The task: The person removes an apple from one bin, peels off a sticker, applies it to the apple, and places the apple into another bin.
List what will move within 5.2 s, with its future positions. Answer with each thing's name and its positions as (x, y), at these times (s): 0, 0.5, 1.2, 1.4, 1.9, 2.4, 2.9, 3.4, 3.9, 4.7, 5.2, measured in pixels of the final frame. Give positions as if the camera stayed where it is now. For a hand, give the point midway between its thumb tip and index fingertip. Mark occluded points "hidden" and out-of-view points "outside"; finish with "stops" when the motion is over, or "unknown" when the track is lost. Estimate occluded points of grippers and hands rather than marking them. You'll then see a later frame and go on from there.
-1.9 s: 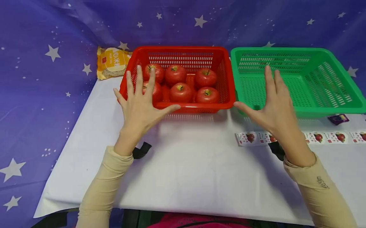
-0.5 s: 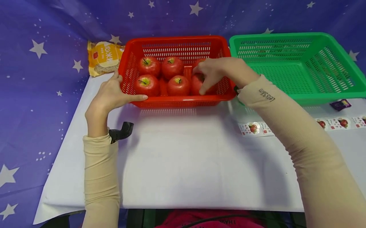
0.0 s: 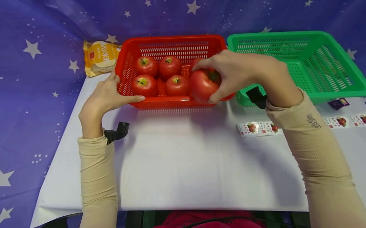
red apple: (205, 85) (214, 123) (208, 127) (208, 126) (215, 127) stops
white fruit sticker: (248, 129) hidden hidden hidden (245, 130) (246, 132) (247, 134) (247, 135) (247, 135) (249, 127) (243, 122)
white sticker backing strip: (303, 125) (303, 125) (303, 125) (303, 125) (303, 125) (313, 127) (311, 130) (309, 129) (309, 129) (309, 126) (303, 122)
left hand: (128, 81) (130, 84) (139, 83) (191, 106) (220, 129) (234, 132) (230, 131) (232, 129) (234, 130) (235, 124) (228, 119)
right hand: (200, 88) (210, 125) (204, 126) (215, 123) (241, 128) (243, 129) (243, 130) (247, 132) (246, 132) (244, 123) (238, 122)

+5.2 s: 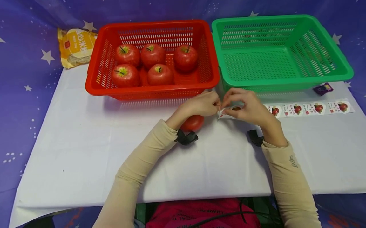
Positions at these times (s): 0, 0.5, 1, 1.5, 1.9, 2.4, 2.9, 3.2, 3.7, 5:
red apple: (191, 119) (191, 119) (191, 119) (191, 119) (191, 119) (191, 119) (191, 119) (191, 119) (182, 120) (190, 108)
white fruit sticker: (228, 112) (230, 113) (233, 115) (231, 125) (261, 139) (221, 116) (206, 117) (205, 108) (214, 103) (203, 107)
white sticker backing strip: (285, 110) (281, 112) (281, 112) (282, 118) (272, 121) stops
left hand: (213, 110) (212, 106) (220, 104) (216, 113) (210, 107) (203, 108) (197, 116) (196, 111) (190, 120) (199, 106)
right hand: (223, 112) (227, 118) (230, 113) (230, 121) (254, 126) (212, 107) (199, 105) (206, 103) (214, 102) (201, 105)

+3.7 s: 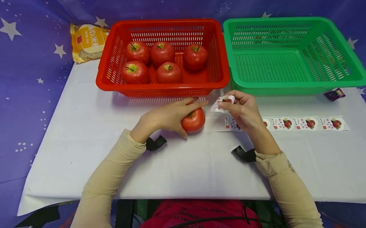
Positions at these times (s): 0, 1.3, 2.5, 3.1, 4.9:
red apple: (192, 120) (200, 108) (195, 111) (195, 112) (245, 115)
white fruit sticker: (223, 104) (211, 107) (200, 111) (198, 110) (247, 114)
left hand: (197, 120) (207, 107) (198, 105) (196, 107) (251, 63)
right hand: (222, 103) (209, 105) (203, 99) (203, 100) (239, 106)

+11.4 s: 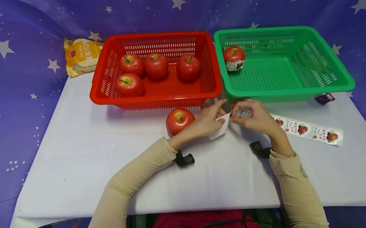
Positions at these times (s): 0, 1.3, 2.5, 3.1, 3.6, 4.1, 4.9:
red apple: (180, 122) (180, 122) (180, 122) (180, 122) (180, 122) (180, 122) (187, 126)
white fruit sticker: (240, 114) (236, 118) (268, 114) (239, 122) (227, 114) (225, 111) (201, 119)
white sticker backing strip: (278, 122) (266, 118) (253, 103) (272, 103) (263, 105) stops
left hand: (225, 110) (227, 117) (217, 126) (230, 120) (225, 117) (218, 116) (192, 118)
right hand: (230, 119) (227, 120) (273, 110) (237, 116) (233, 115) (229, 110) (203, 118)

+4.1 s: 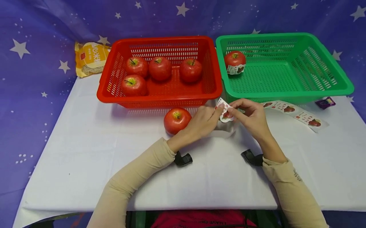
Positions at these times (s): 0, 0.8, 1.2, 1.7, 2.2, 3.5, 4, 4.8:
red apple: (178, 122) (188, 124) (190, 123) (191, 123) (194, 122) (197, 121) (197, 121) (262, 105)
white fruit sticker: (225, 111) (201, 118) (199, 119) (199, 120) (199, 119) (202, 117) (201, 118) (274, 115)
left hand: (218, 116) (193, 118) (196, 118) (198, 115) (195, 112) (200, 114) (199, 114) (240, 77)
right hand: (228, 111) (204, 117) (199, 120) (199, 119) (199, 112) (200, 108) (200, 109) (265, 101)

